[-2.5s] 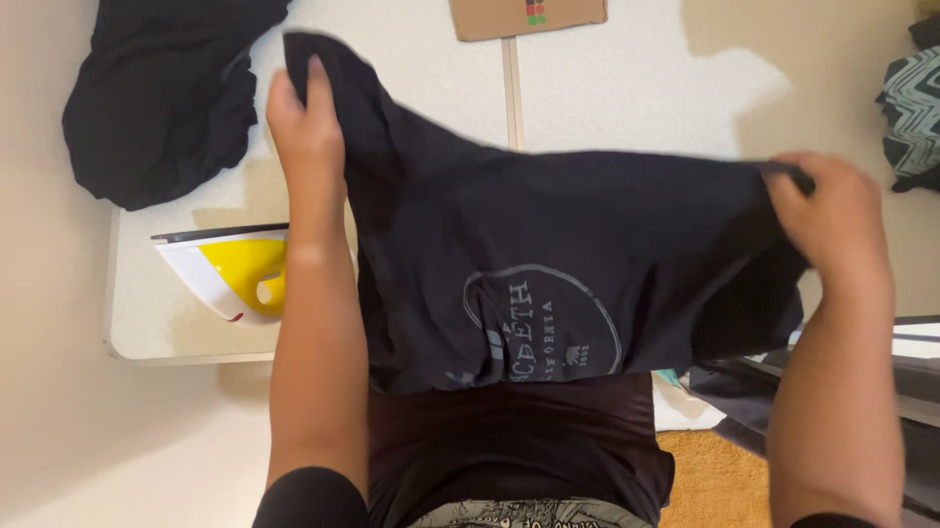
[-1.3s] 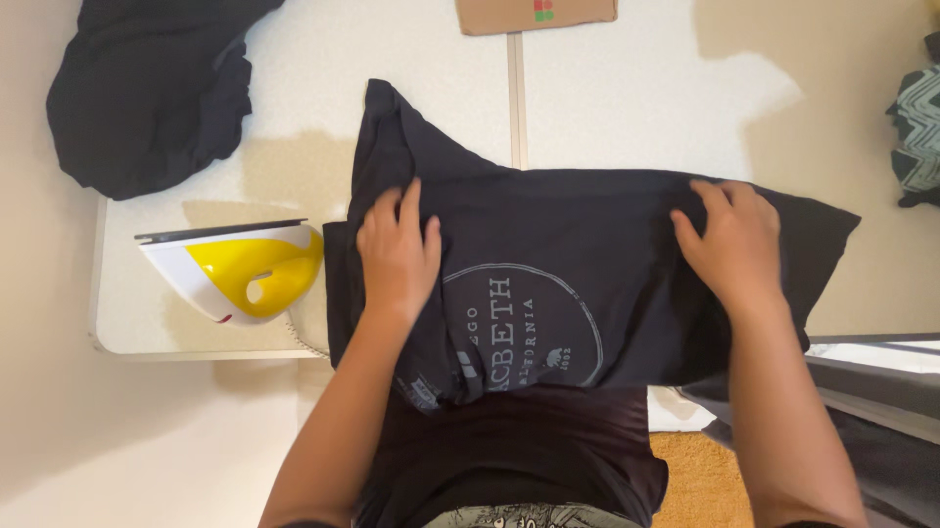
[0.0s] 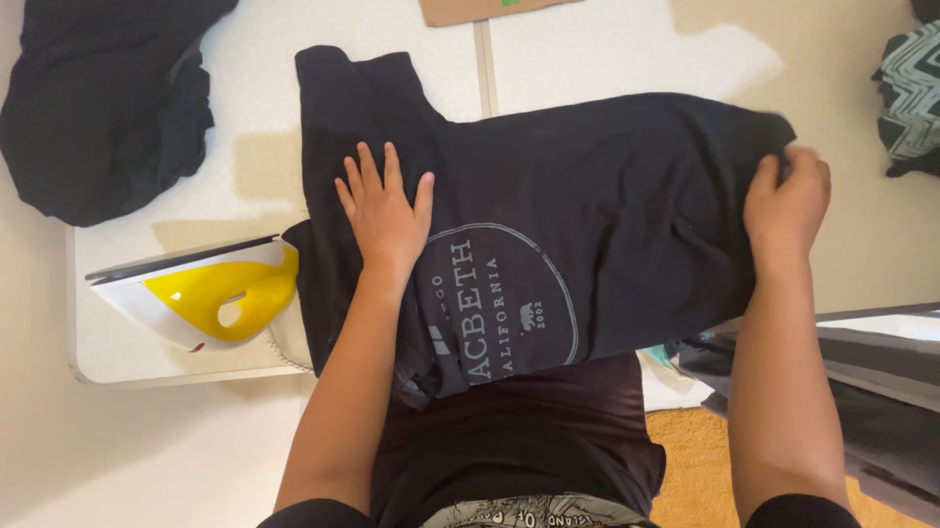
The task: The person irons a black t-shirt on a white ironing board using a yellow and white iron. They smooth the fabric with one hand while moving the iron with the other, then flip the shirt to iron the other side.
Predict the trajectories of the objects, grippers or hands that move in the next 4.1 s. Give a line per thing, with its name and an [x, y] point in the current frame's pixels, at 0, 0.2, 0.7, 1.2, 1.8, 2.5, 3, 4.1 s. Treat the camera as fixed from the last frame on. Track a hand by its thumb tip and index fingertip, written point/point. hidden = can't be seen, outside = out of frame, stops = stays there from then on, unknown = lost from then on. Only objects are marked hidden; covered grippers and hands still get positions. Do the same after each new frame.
black t-shirt with round Macbeth logo: [543, 242] [557, 240] [562, 232] [572, 250] [575, 259] [576, 254] [565, 270] [535, 192]
left hand: [428, 178]/[386, 146] [426, 179]/[386, 147] [422, 163]/[376, 132] [401, 130]/[353, 99] [390, 113]/[334, 82] [378, 110]/[349, 75] [403, 138]/[373, 99] [421, 197]/[399, 152]
right hand: [773, 162]/[792, 155] [874, 115]/[898, 97] [788, 107]/[845, 69] [724, 185]/[761, 146] [698, 190]/[727, 146] [436, 139]/[447, 83] [550, 210]/[566, 153] [849, 177]/[822, 146]

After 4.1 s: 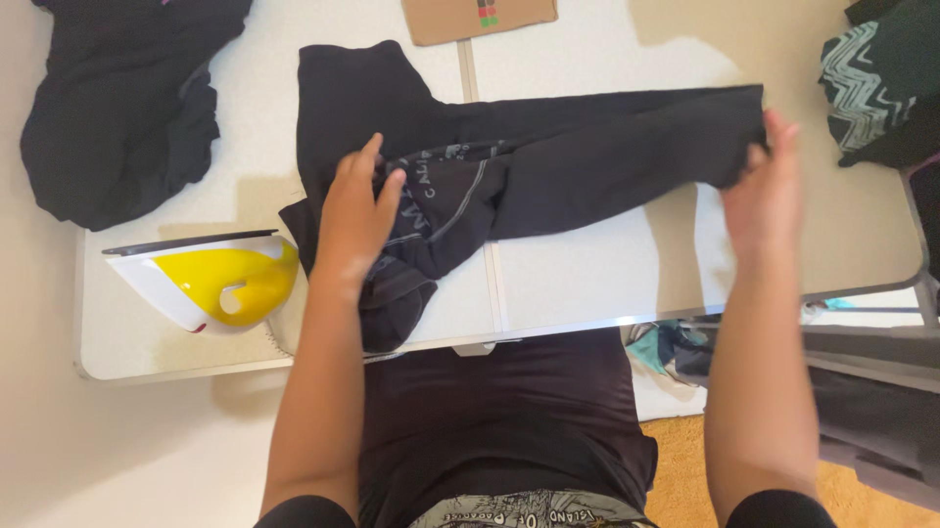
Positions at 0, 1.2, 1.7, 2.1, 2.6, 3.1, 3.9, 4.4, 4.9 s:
black t-shirt with round Macbeth logo: [507, 169] [519, 162] [520, 174] [533, 139] [525, 168] [536, 150] [534, 180] [545, 144] [536, 170]
left hand: [400, 174]/[378, 135] [364, 181]/[348, 151] [397, 236]/[402, 204] [372, 190]/[355, 147] [396, 259]/[367, 228] [338, 169]/[336, 143] [394, 253]/[389, 222] [343, 158]/[301, 130] [428, 279]/[413, 247]
right hand: [793, 135]/[769, 113] [795, 138]/[783, 136] [679, 170]/[695, 149] [771, 116]/[771, 109] [656, 240]/[720, 210] [712, 186]/[780, 152] [624, 249]/[668, 193] [832, 151]/[803, 136] [637, 259]/[685, 221]

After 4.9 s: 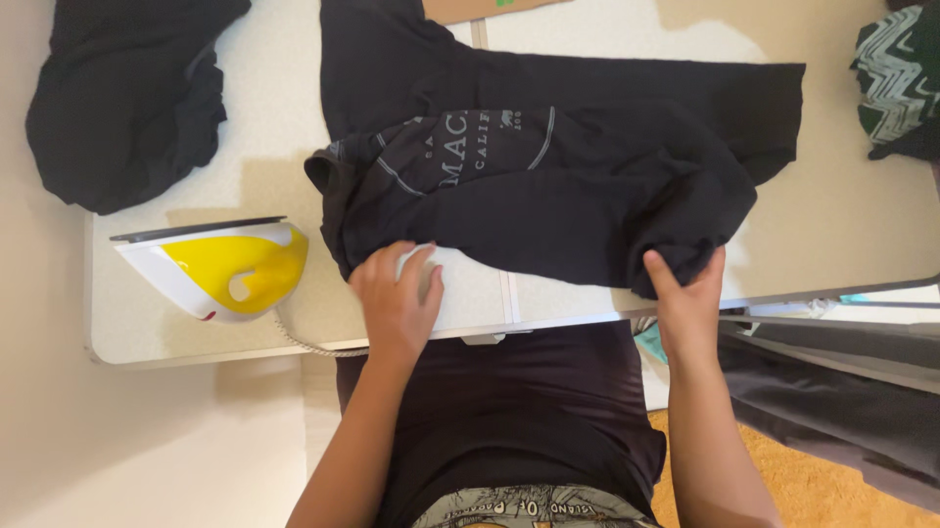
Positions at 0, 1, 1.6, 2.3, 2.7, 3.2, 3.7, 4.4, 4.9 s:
black t-shirt with round Macbeth logo: [551, 161] [559, 180] [565, 216] [566, 193] [539, 189] [557, 179] [568, 178] stops
left hand: [436, 269]/[422, 235] [405, 257]/[412, 230] [450, 289]/[448, 266] [416, 104]/[393, 69] [407, 100]/[382, 63] [424, 165]/[382, 124] [429, 163]/[393, 115] [514, 96]/[498, 55] [518, 107]/[502, 65]
right hand: [650, 256]/[702, 218] [785, 240]/[792, 208] [769, 290]/[862, 262] [509, 293]/[517, 242] [576, 274]/[584, 238] [644, 96]/[681, 54] [701, 130]/[745, 84] [786, 246]/[816, 243] [771, 278]/[867, 231]

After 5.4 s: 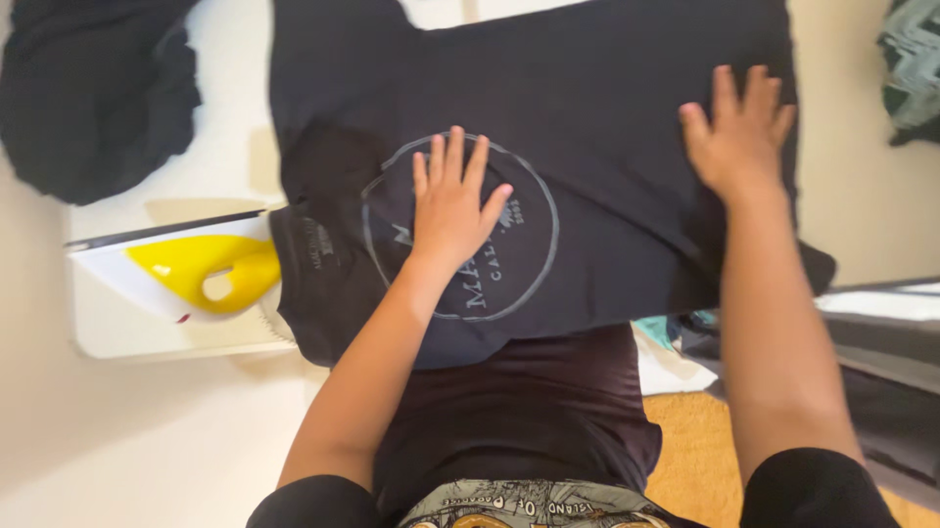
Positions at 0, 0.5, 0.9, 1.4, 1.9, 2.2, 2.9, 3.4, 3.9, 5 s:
black t-shirt with round Macbeth logo: [551, 183] [511, 203] [498, 226] [498, 226] [498, 226] [552, 211] [520, 216] [519, 198] [521, 194] [504, 214]
yellow and white iron: [191, 268] [191, 268] [185, 283] [135, 286] [18, 292] stops
left hand: [507, 188]/[482, 137] [344, 309]/[339, 304] [222, 312]/[149, 314] [188, 292]/[168, 294] [242, 376]/[157, 382] [346, 298]/[334, 270] [377, 274]/[360, 235] [375, 273]/[357, 238] [368, 250]/[335, 210] [338, 283]/[332, 263]
right hand: [687, 112]/[728, 70] [529, 176]/[543, 124] [344, 291]/[336, 247] [332, 315]/[320, 276] [389, 163]/[387, 139] [443, 49]/[445, 23] outside [332, 97]/[329, 32] [328, 68]/[326, 10] [359, 313]/[347, 266]

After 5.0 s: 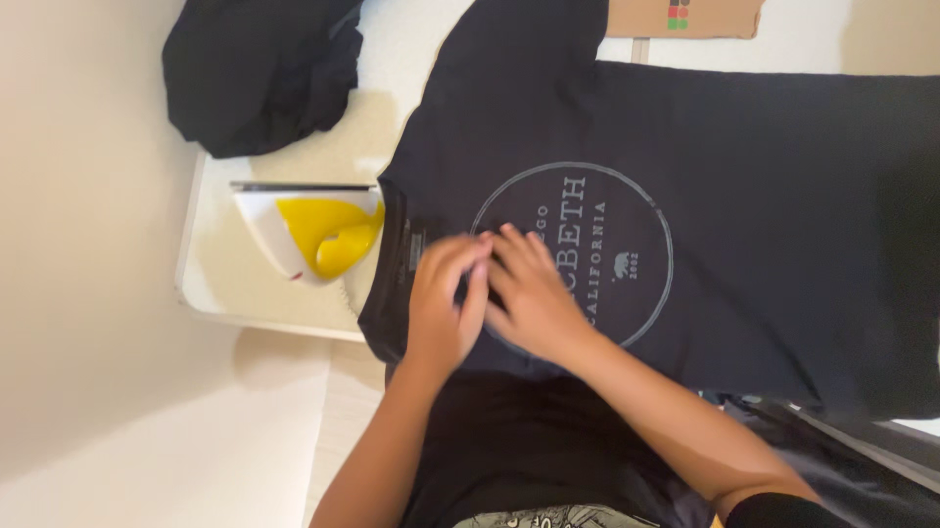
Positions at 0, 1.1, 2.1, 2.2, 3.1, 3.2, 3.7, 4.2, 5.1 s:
black t-shirt with round Macbeth logo: [661, 235] [661, 231] [662, 212] [665, 207] [654, 199] [654, 199] [651, 200] [654, 204] [650, 212]
left hand: [481, 268]/[485, 248] [460, 338]/[471, 304] [444, 376]/[427, 362] [439, 381]/[419, 358] [416, 315]/[391, 294] [413, 274]/[391, 252] [445, 218]/[435, 203] [447, 202]/[419, 167] [478, 118]/[443, 80]
right hand: [478, 301]/[478, 255] [560, 190]/[558, 183] [581, 244]/[593, 208] [590, 247]/[601, 215] [600, 242]/[615, 208] [596, 242]/[610, 209] [595, 244]/[604, 212] [596, 251]/[607, 215] [766, 230]/[801, 202]

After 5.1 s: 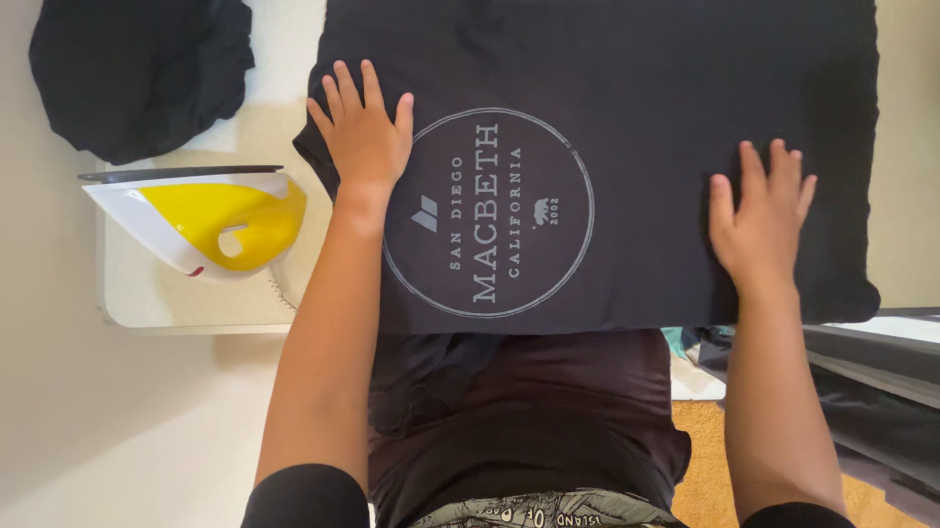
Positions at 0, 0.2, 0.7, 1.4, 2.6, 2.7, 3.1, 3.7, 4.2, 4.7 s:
black t-shirt with round Macbeth logo: [602, 176] [601, 183] [601, 172] [587, 173] [582, 189] [590, 188] [594, 205] [607, 205] [606, 206] [618, 180]
left hand: [406, 101]/[362, 64] [410, 108]/[371, 68] [392, 243]/[335, 207] [348, 261]/[290, 223] [323, 299]/[287, 269] [325, 301]/[292, 268] [346, 318]/[308, 282] [315, 310]/[315, 307] [326, 314]/[319, 311] [394, 290]/[382, 261]
right hand: [719, 181]/[752, 146] [735, 182]/[762, 152] [671, 228]/[695, 191] [566, 230]/[581, 189] [513, 199]/[530, 150] [478, 201]/[479, 155] [324, 183]/[297, 145] [324, 155]/[317, 143] [393, 193]/[383, 151] [642, 198]/[667, 158]

